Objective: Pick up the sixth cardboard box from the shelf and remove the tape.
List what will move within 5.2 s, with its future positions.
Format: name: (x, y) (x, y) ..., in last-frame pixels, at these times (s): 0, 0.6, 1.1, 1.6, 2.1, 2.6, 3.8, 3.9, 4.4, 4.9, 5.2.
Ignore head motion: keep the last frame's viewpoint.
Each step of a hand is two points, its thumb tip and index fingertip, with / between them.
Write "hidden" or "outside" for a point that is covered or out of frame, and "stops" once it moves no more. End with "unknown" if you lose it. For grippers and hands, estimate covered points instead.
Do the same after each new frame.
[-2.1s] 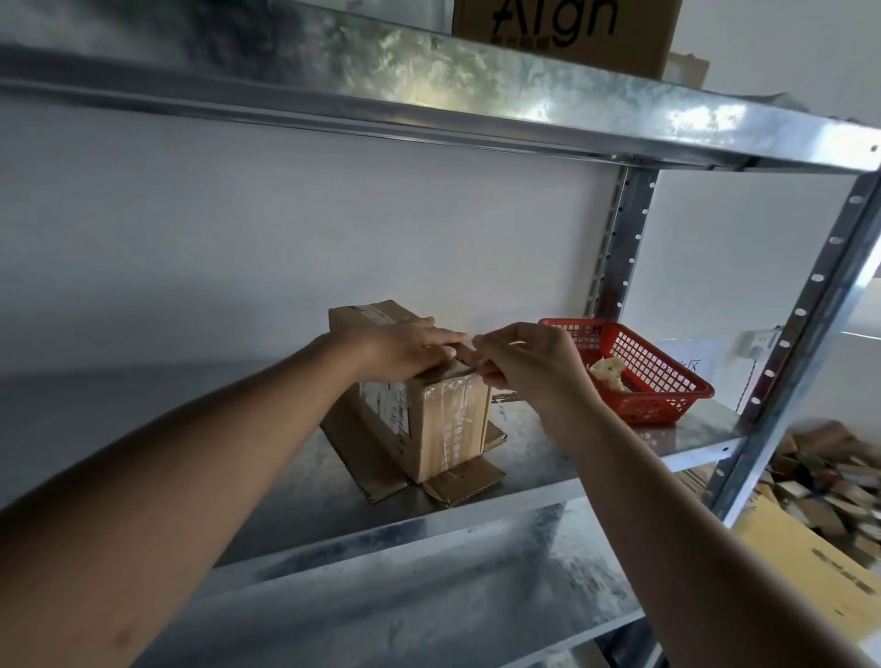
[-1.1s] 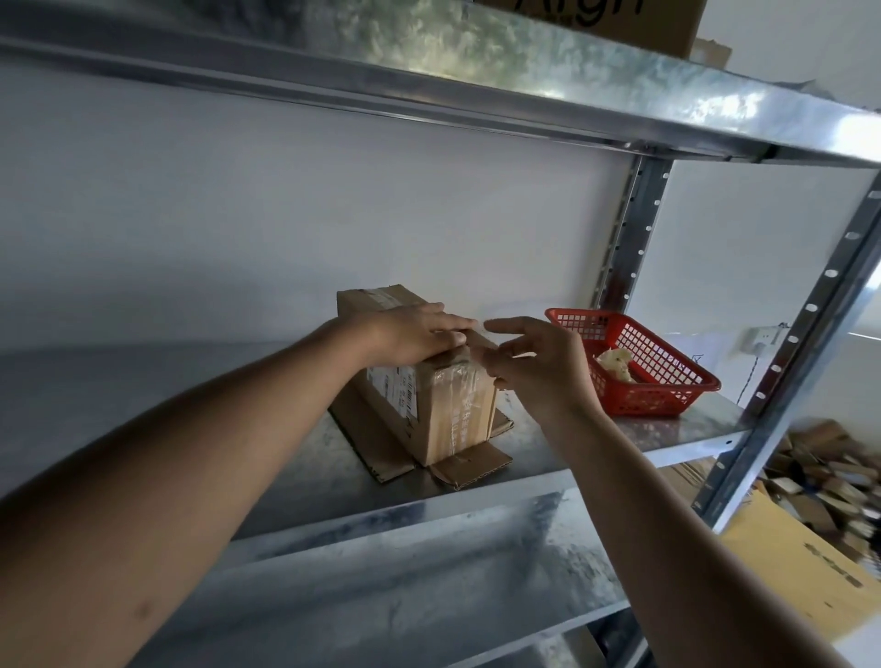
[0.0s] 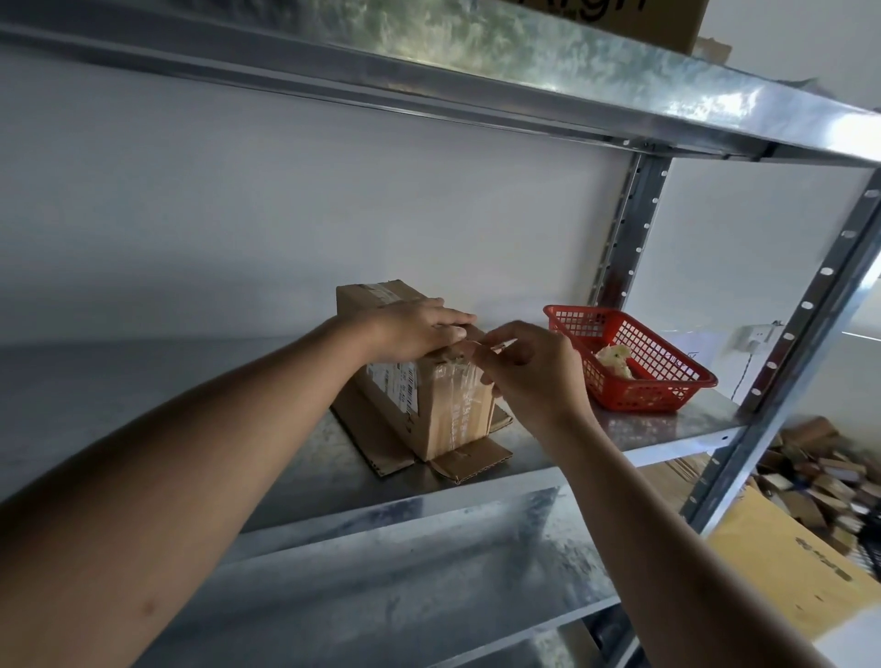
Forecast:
small brown cardboard box: (418, 384) (413, 384) (413, 386) (396, 385) (399, 384) (404, 388) (565, 391) (574, 391) (597, 389) (555, 393) (537, 402)
left hand: (464, 329)/(475, 317) (444, 331)/(475, 314) (452, 334)/(471, 321) (461, 321)/(462, 315) (452, 340)/(460, 321) (467, 338)/(467, 322) (632, 354)/(589, 329) (637, 358)/(598, 331) (635, 356)/(630, 335) (576, 332)/(597, 329) (575, 331)/(560, 325)
right hand: (467, 345)/(479, 341) (443, 359)/(447, 357) (466, 351)/(464, 328) (465, 353)/(472, 347) (483, 362)/(485, 365) (508, 354)/(506, 334) (629, 351)/(630, 337) (628, 356)/(626, 342) (631, 347)/(621, 332) (611, 370)/(613, 346) (610, 371)/(613, 352)

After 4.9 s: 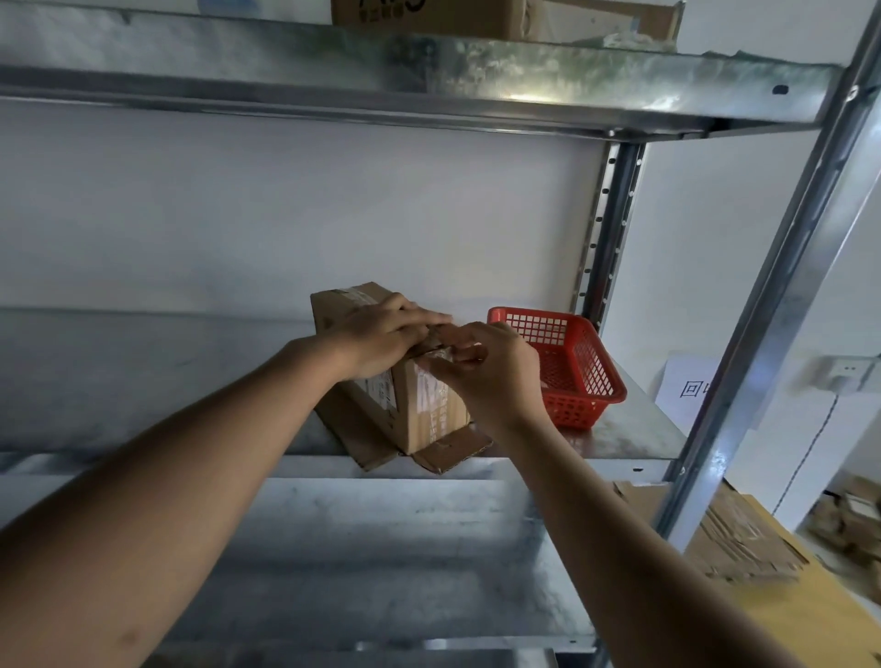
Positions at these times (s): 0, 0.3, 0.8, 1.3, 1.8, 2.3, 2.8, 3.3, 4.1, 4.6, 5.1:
small brown cardboard box: (392, 381) (370, 387) (354, 390) (354, 390) (361, 388) stops
left hand: (425, 322)/(455, 321) (412, 319)/(420, 316) (392, 320)/(392, 334) (399, 323)/(405, 316) (389, 319)/(405, 315) (396, 317)/(412, 319) (398, 320)/(414, 317) (401, 318)/(417, 316) (399, 320)/(415, 314) (430, 346)/(415, 314) (427, 348)/(415, 315)
right hand: (422, 359)/(436, 336) (427, 361)/(436, 343) (434, 351)/(432, 339) (429, 333)/(430, 338) (440, 329)/(442, 330) (443, 332)/(440, 339) (443, 357)/(450, 355) (451, 353)/(443, 352) (439, 363)/(445, 354) (449, 367)/(441, 375) (460, 347)/(457, 349)

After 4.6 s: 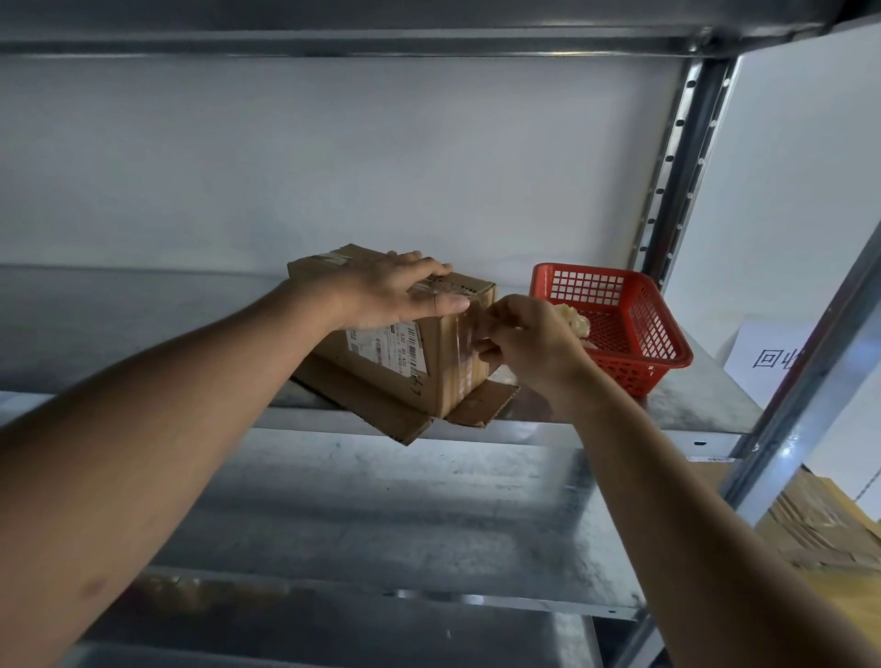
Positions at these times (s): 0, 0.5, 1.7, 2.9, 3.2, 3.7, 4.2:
small brown cardboard box: (396, 343) (397, 342) (383, 333) (281, 328) (279, 328) (284, 328) (291, 331)
strip of clear packing tape: hidden hidden (431, 280) hidden hidden (314, 245) (295, 252)
left hand: (464, 299)/(451, 267) (461, 301)/(450, 268) (401, 309)/(416, 272) (298, 276)/(327, 249) (292, 288)/(311, 264) (299, 303)/(313, 277) (287, 300)/(310, 255)
right hand: (486, 324)/(477, 333) (499, 301)/(494, 304) (440, 260)/(434, 269) (309, 267)/(300, 257) (302, 276)/(282, 277) (333, 241)/(323, 232) (312, 252)/(299, 243)

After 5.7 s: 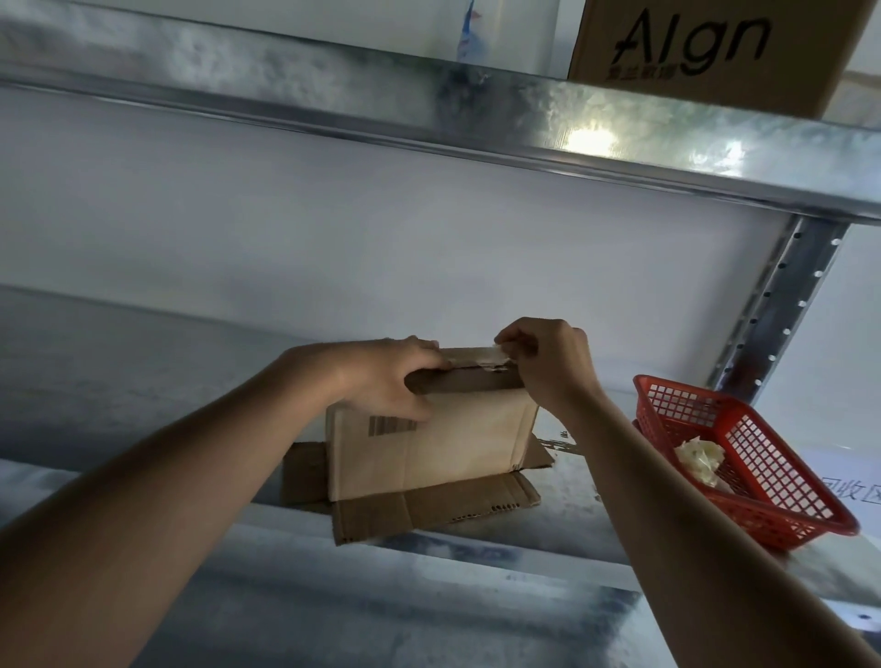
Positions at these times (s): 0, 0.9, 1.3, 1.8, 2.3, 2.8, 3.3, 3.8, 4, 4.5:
small brown cardboard box: (428, 432) (422, 431) (423, 432) (422, 433) (401, 426) (404, 425) (405, 420) (406, 415) stops
strip of clear packing tape: (482, 355) (458, 359) (498, 366) (508, 363) (517, 363) (516, 371) (518, 383) (517, 392) (516, 388) (520, 399)
left hand: (433, 411)/(455, 364) (444, 398)/(452, 374) (446, 402)/(452, 368) (461, 394)/(450, 375) (483, 392)/(491, 356) (498, 402)/(495, 359) (518, 413)/(498, 370) (506, 409)/(492, 368) (506, 410)/(498, 369) (497, 403)/(517, 365)
right hand: (522, 346)/(498, 342) (463, 363)/(457, 361) (518, 361)/(490, 357) (487, 357)/(493, 355) (532, 344)/(529, 356) (519, 355)/(515, 378) (522, 388)/(527, 375) (520, 396)/(518, 403) (522, 395)/(513, 397) (527, 408)/(526, 421)

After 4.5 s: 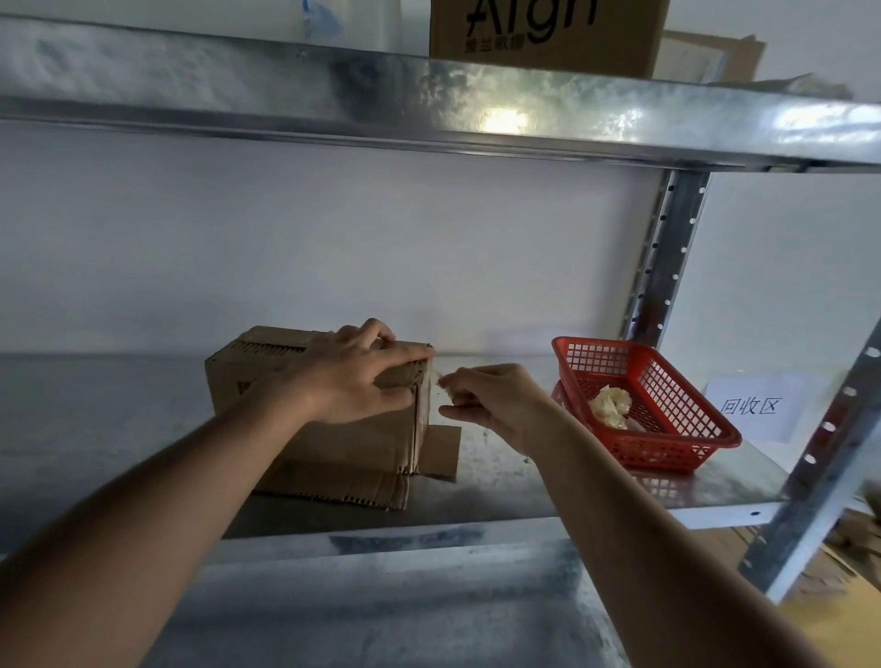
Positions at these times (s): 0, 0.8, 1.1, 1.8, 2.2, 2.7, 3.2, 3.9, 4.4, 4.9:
small brown cardboard box: (326, 415) (327, 416) (328, 417) (330, 414) (328, 414) (339, 414) (417, 413) (465, 419) (469, 430) (415, 420)
strip of clear packing tape: (439, 380) (431, 372) (432, 377) (460, 380) (446, 378) (470, 361) (570, 361) hidden hidden hidden
left hand: (412, 389)/(430, 348) (423, 394)/(431, 343) (422, 388)/(429, 342) (423, 383)/(430, 341) (424, 383)/(429, 342) (456, 379)/(447, 339) (542, 381)/(516, 343) (588, 386)/(553, 342) (521, 413)/(476, 357) (411, 392)/(377, 352)
right hand: (445, 388)/(448, 400) (431, 376)/(443, 369) (432, 375)/(432, 381) (458, 378)/(463, 381) (436, 370)/(466, 355) (467, 356)/(472, 342) (564, 365)/(572, 345) (608, 381)/(597, 348) (524, 379)/(525, 374) (488, 310)/(488, 362)

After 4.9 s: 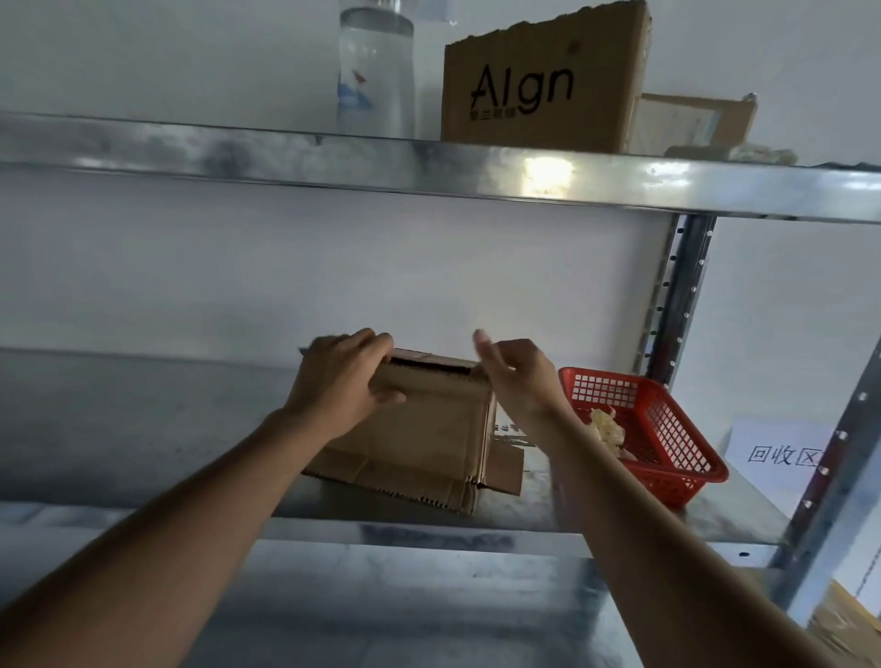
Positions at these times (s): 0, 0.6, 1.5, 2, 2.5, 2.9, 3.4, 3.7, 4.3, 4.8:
small brown cardboard box: (406, 427) (389, 416) (386, 402) (386, 394) (396, 379) (384, 427) (368, 444) (367, 447) (362, 451) (373, 445)
left hand: (406, 403)/(379, 365) (354, 430)/(346, 398) (329, 377)/(302, 343) (301, 358)/(276, 333) (305, 369)/(295, 370) (297, 401)/(264, 402) (326, 439)/(324, 433) (322, 439)/(345, 418) (313, 443)/(319, 413) (314, 455)/(306, 417)
right hand: (473, 334)/(474, 381) (454, 344)/(455, 353) (488, 319)/(485, 332) (460, 371)/(490, 330) (477, 343)/(518, 321) (437, 412)/(462, 385) (395, 434)/(414, 440) (371, 460)/(401, 419) (414, 448)/(435, 423) (427, 458)/(460, 430)

